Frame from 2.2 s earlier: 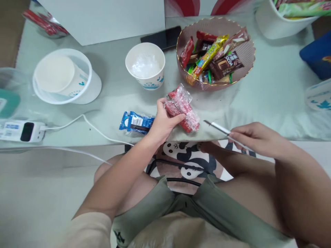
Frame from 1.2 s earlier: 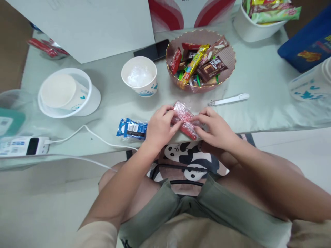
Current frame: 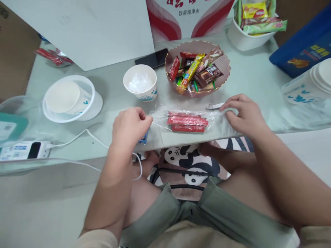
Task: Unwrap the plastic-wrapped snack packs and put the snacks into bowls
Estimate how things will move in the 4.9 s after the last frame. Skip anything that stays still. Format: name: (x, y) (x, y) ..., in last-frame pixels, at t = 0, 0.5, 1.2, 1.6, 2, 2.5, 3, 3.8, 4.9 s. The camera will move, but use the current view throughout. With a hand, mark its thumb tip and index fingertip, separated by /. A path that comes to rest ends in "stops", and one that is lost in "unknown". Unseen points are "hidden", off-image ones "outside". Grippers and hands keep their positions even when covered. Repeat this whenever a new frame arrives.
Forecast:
bundle of red snack bars: (187, 122) (185, 122) (188, 122) (188, 122) (188, 122) (188, 122) (183, 120) (199, 112) (193, 65)
clear plastic wrap: (185, 118) (185, 119) (187, 116) (186, 116) (187, 111) (185, 135) (184, 140) (182, 130) (186, 147)
left hand: (147, 118)/(145, 122) (172, 119)/(175, 113) (164, 114)/(168, 108) (167, 114)/(170, 110) (166, 109)/(168, 110) (166, 134)/(162, 136) (170, 114)/(158, 120) (149, 95)/(156, 105) (147, 108)/(140, 115)
right hand: (228, 110)/(220, 111) (196, 121)/(187, 115) (204, 113)/(198, 111) (206, 116)/(199, 115) (208, 109)/(204, 111) (204, 140)/(206, 144) (186, 128)/(180, 114) (187, 117)/(191, 103) (213, 96)/(212, 84)

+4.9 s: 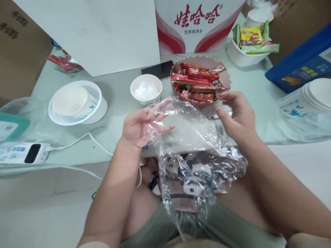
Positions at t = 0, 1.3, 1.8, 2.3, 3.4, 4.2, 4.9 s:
clear plastic wrap: (191, 155) (179, 134) (183, 138) (186, 130) (198, 123) (196, 122) (188, 123)
left hand: (155, 116)/(147, 122) (148, 105)/(147, 110) (135, 109)/(137, 112) (150, 102)/(144, 104) (162, 118)/(156, 118) (160, 125)/(160, 124) (157, 122)/(151, 102)
right hand: (216, 107)/(215, 97) (201, 122)/(205, 111) (209, 115)/(212, 118) (217, 113)/(216, 114) (234, 104)/(236, 104) (230, 106)/(234, 104) (219, 114)/(228, 101)

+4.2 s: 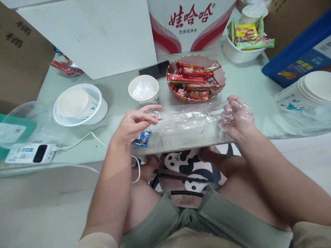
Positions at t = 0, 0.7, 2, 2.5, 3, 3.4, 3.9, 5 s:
clear plastic wrap: (190, 118) (184, 120) (177, 125) (174, 132) (186, 140) (182, 135) (178, 122) (145, 96)
left hand: (155, 123)/(156, 122) (154, 120)/(148, 101) (148, 110)/(144, 115) (162, 129)/(159, 120) (189, 139)/(191, 128) (183, 129)/(184, 123) (176, 122)/(174, 116) (114, 109)/(107, 105)
right hand: (223, 102)/(228, 101) (214, 110)/(222, 97) (217, 119)/(214, 134) (186, 146)/(183, 139) (182, 149)/(178, 142) (188, 131)/(189, 119) (177, 120)/(180, 116) (142, 98)/(144, 96)

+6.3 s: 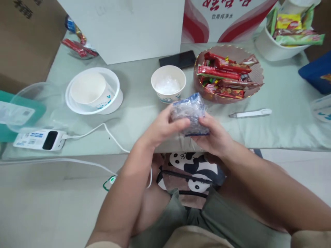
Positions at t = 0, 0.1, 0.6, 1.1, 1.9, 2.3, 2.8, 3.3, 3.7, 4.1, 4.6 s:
white utility knife: (251, 113) (251, 113) (248, 114) (227, 128) (238, 126) (245, 116) (249, 121) stops
blue snack packs: (188, 114) (192, 115) (191, 121) (194, 120) (193, 121) (201, 126) (195, 124) (200, 125) (205, 119) (203, 121) (203, 121)
clear plastic wrap: (188, 113) (192, 114) (195, 119) (199, 122) (199, 122) (203, 121) (191, 120) (202, 124) (206, 120) (201, 126) (197, 127)
left hand: (190, 118)/(185, 109) (202, 125)/(195, 111) (197, 126)/(190, 108) (197, 121)/(192, 110) (197, 125)/(192, 113) (193, 113)/(190, 115) (169, 113)/(169, 114) (186, 120)/(183, 112) (186, 111)/(187, 112) (185, 117)/(180, 123) (181, 123)/(175, 112)
right hand: (191, 118)/(183, 112) (199, 118)/(191, 114) (251, 119)/(245, 112) (226, 130)/(222, 133) (237, 128)/(239, 134) (234, 122)/(232, 116) (226, 130)/(221, 131) (226, 123)/(220, 113) (235, 121)/(231, 124) (211, 148)/(217, 155) (215, 130)/(215, 112)

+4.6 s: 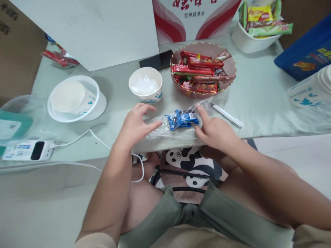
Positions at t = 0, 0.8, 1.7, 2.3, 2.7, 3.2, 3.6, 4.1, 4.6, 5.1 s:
blue snack packs: (182, 120) (175, 119) (186, 117) (224, 103) (220, 40) (212, 57) stops
clear plastic wrap: (178, 125) (176, 131) (164, 112) (169, 121) (174, 122) (172, 127) (162, 166) (183, 125) (179, 115) (187, 117)
left hand: (161, 122)/(156, 113) (164, 128)/(165, 119) (140, 112)/(148, 105) (132, 112)/(129, 117) (135, 109)/(131, 114) (131, 111)/(131, 114) (130, 103)/(134, 129) (146, 100)/(146, 106) (131, 92)/(137, 101) (163, 119)/(163, 119)
right hand: (196, 126)/(195, 109) (180, 126)/(172, 105) (179, 129)/(177, 109) (203, 113)/(213, 94) (216, 55)/(216, 12) (215, 75)/(223, 28) (181, 141)/(180, 102) (212, 104)/(210, 114) (218, 97)/(214, 109) (228, 91)/(224, 109)

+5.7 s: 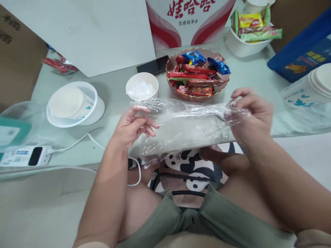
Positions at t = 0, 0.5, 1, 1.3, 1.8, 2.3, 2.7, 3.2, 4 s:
clear plastic wrap: (186, 125) (177, 129) (181, 128) (178, 123) (173, 143) (184, 107) (178, 126) (187, 124) (180, 130)
left hand: (151, 119)/(148, 113) (152, 116)/(149, 117) (138, 118)/(140, 117) (145, 113)/(142, 118) (157, 143)/(156, 130) (166, 120)/(174, 116) (171, 121)/(165, 116) (168, 122)/(166, 118) (155, 113)/(169, 121)
right hand: (225, 107)/(231, 114) (214, 110)/(218, 112) (236, 109)/(240, 111) (240, 94)/(237, 101) (177, 136)/(175, 121) (181, 110)/(188, 115) (185, 127)/(183, 119) (197, 118)/(196, 111) (200, 103)/(197, 122)

